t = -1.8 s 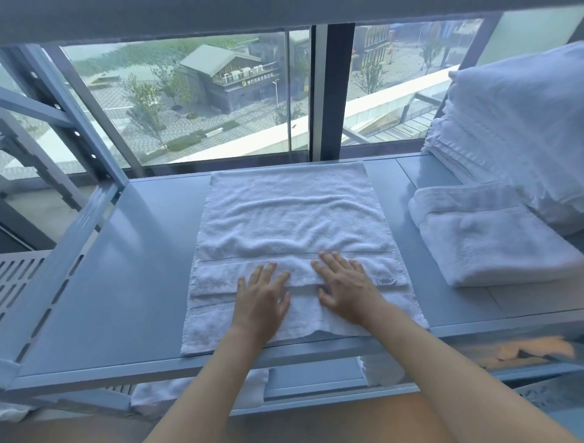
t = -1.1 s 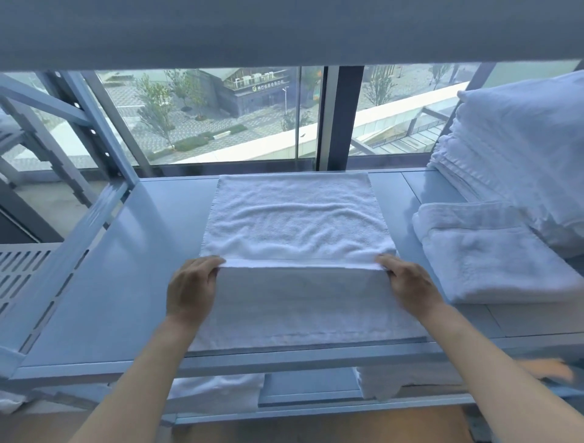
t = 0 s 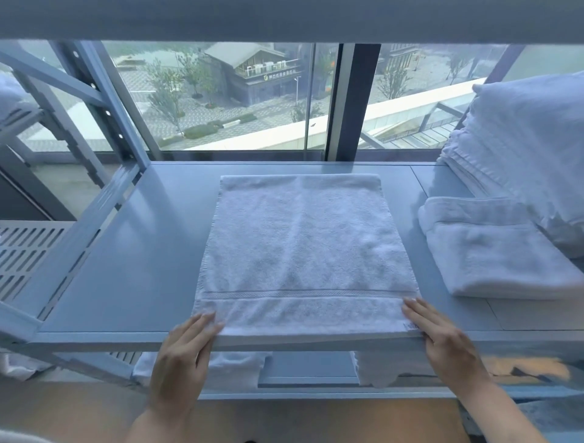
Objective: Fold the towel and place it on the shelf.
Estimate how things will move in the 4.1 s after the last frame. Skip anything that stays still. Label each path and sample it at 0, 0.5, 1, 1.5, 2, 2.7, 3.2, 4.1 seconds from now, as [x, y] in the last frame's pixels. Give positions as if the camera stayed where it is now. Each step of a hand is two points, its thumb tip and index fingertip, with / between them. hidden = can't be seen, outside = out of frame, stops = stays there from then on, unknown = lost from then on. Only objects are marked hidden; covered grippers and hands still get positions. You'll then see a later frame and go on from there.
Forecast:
white hand towel: [304, 251] [304, 253] [302, 276] [296, 281] [295, 280] [299, 287] [297, 291] [303, 315]
left hand: [212, 338]/[221, 326] [300, 282]/[299, 257] [264, 305]/[257, 307] [304, 297]/[300, 268] [307, 298]/[301, 281] [240, 225]/[229, 210] [284, 281]/[284, 255] [275, 327]/[274, 294]
right hand: [436, 336]/[406, 307] [310, 272]/[308, 246] [370, 302]/[373, 272] [320, 267]/[321, 242] [347, 232]/[354, 215] [326, 261]/[328, 238] [326, 262]/[325, 238] [348, 315]/[346, 282]

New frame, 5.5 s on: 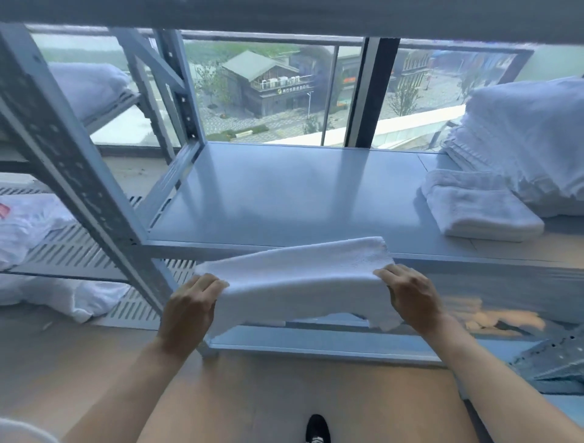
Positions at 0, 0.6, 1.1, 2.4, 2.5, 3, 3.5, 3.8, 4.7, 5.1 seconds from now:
white hand towel: [299, 281] [309, 324] [359, 268] [321, 221] [319, 221] [318, 223] [319, 208] [323, 182] [319, 210] [319, 214]
left hand: [210, 298]/[222, 289] [209, 305]/[220, 298] [285, 245]/[289, 241] [303, 231]/[305, 218] [306, 233]/[304, 219] [292, 259]/[302, 234] [269, 167]/[273, 172] [270, 122]/[277, 120] [302, 213]/[305, 199] [274, 198]/[264, 184]
right hand: [398, 287]/[379, 277] [429, 311]/[408, 296] [444, 258]/[431, 251] [340, 224]/[340, 210] [332, 228]/[332, 213] [350, 263]/[334, 234] [392, 190]/[385, 189] [403, 143]/[393, 139] [332, 220]/[331, 203] [342, 223]/[345, 205]

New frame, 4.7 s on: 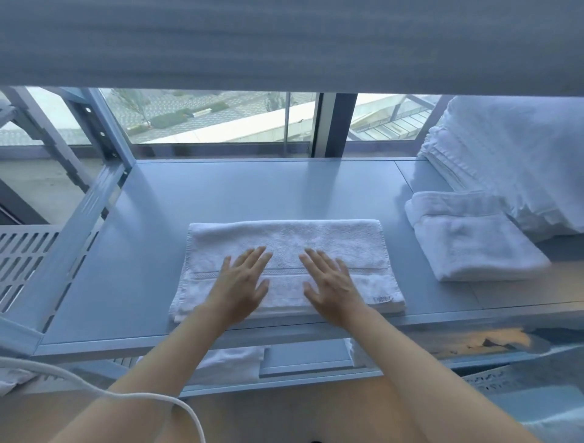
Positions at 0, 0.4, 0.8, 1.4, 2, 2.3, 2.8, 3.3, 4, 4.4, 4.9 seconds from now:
white hand towel: [287, 269] [288, 267] [290, 285] [290, 296] [293, 311] [295, 296] [299, 295] [232, 370] outside [304, 430] [335, 328]
left hand: [266, 278]/[268, 253] [227, 250]/[213, 229] [243, 293]/[213, 270] [276, 302]/[277, 270] [285, 336]/[278, 304] [282, 350]/[280, 312] [286, 340]/[286, 311] [209, 431]/[214, 410] outside [248, 429]/[278, 404] [277, 304]/[289, 283]
right hand: [305, 282]/[303, 255] [318, 278]/[321, 251] [341, 269]/[340, 244] [288, 299]/[283, 267] [306, 319]/[302, 287] [315, 342]/[307, 291] [317, 341]/[308, 300] [299, 380]/[270, 371] outside [361, 401]/[335, 385] [364, 271]/[344, 265]

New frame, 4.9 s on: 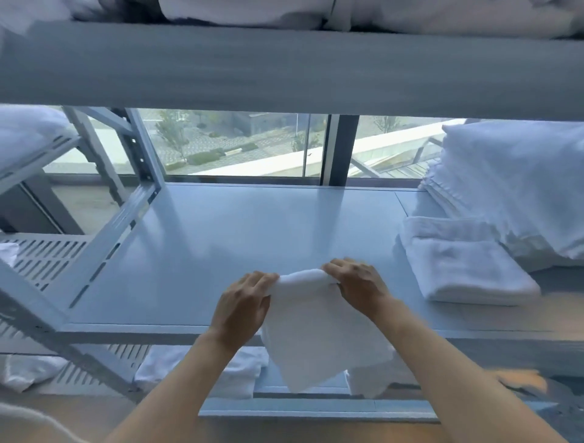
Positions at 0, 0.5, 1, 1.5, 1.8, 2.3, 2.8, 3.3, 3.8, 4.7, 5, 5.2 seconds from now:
white hand towel: [315, 327] [290, 282] [300, 282] [299, 281] [296, 286] [295, 290] [295, 288] [324, 287] [450, 250] [373, 254] [383, 241] [389, 247]
left hand: [263, 299]/[275, 281] [241, 293]/[265, 273] [286, 326]/[290, 305] [253, 311]/[276, 297] [247, 332]/[264, 305] [267, 301]/[268, 280] [274, 286]/[264, 266] [301, 273]/[295, 250] [427, 233]/[418, 207] [344, 245]/[336, 221] [357, 230]/[349, 206] [365, 235]/[354, 214]
right hand: [345, 278]/[328, 272] [306, 282]/[303, 268] [331, 294]/[324, 283] [336, 325]/[320, 300] [342, 323]/[328, 311] [304, 289]/[303, 273] [316, 277]/[333, 259] [343, 272]/[366, 250] [465, 235]/[490, 208] [389, 245]/[400, 222] [407, 229]/[417, 200] [411, 233]/[421, 209]

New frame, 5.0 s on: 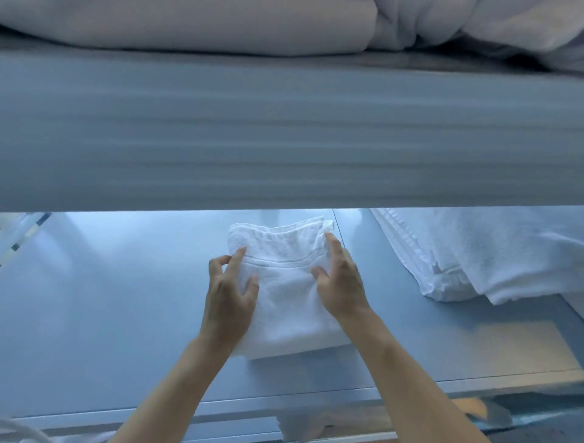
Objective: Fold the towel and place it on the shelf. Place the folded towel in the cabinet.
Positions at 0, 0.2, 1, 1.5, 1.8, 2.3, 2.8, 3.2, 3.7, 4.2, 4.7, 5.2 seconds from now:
white hand towel: [285, 288] [297, 291] [295, 300] [250, 338] [218, 359] [221, 360] [174, 386] outside hidden hidden hidden hidden
folded white towel: [391, 296] [391, 296] [299, 313] [258, 343] [232, 360] [231, 364] [191, 383] outside outside hidden hidden hidden
left hand: [251, 276]/[242, 246] [266, 280]/[255, 253] [275, 301]/[248, 277] [227, 344]/[187, 314] [185, 368]/[144, 335] [197, 362]/[151, 327] [172, 396]/[102, 371] outside unknown
right hand: [317, 269]/[329, 233] [325, 270]/[340, 240] [314, 294]/[325, 259] [264, 331]/[293, 296] [236, 353]/[242, 332] [240, 348]/[276, 291] [188, 378]/[240, 304] outside/[47, 404] unknown

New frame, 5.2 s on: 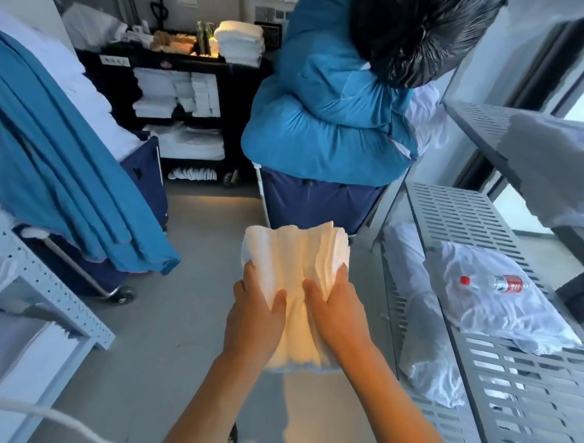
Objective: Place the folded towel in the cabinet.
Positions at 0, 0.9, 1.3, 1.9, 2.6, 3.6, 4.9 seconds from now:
white hand towel: [296, 292] [188, 170] [194, 142] [216, 108] [179, 84] [172, 77] [159, 82]
folded white towel: [301, 301] [192, 176] [198, 146] [219, 112] [181, 87] [175, 79] [161, 82]
left hand: [281, 286]/[249, 260] [174, 168]/[149, 153] [184, 139]/[162, 127] [209, 105]/[193, 94] [171, 82]/[158, 73] [164, 76]/[155, 70] [154, 84]/[142, 80]
right hand: [310, 278]/[340, 259] [197, 158]/[220, 153] [202, 132]/[220, 127] [223, 100]/[235, 102] [184, 76]/[197, 78] [176, 70]/[185, 72] [163, 77]/[166, 75]

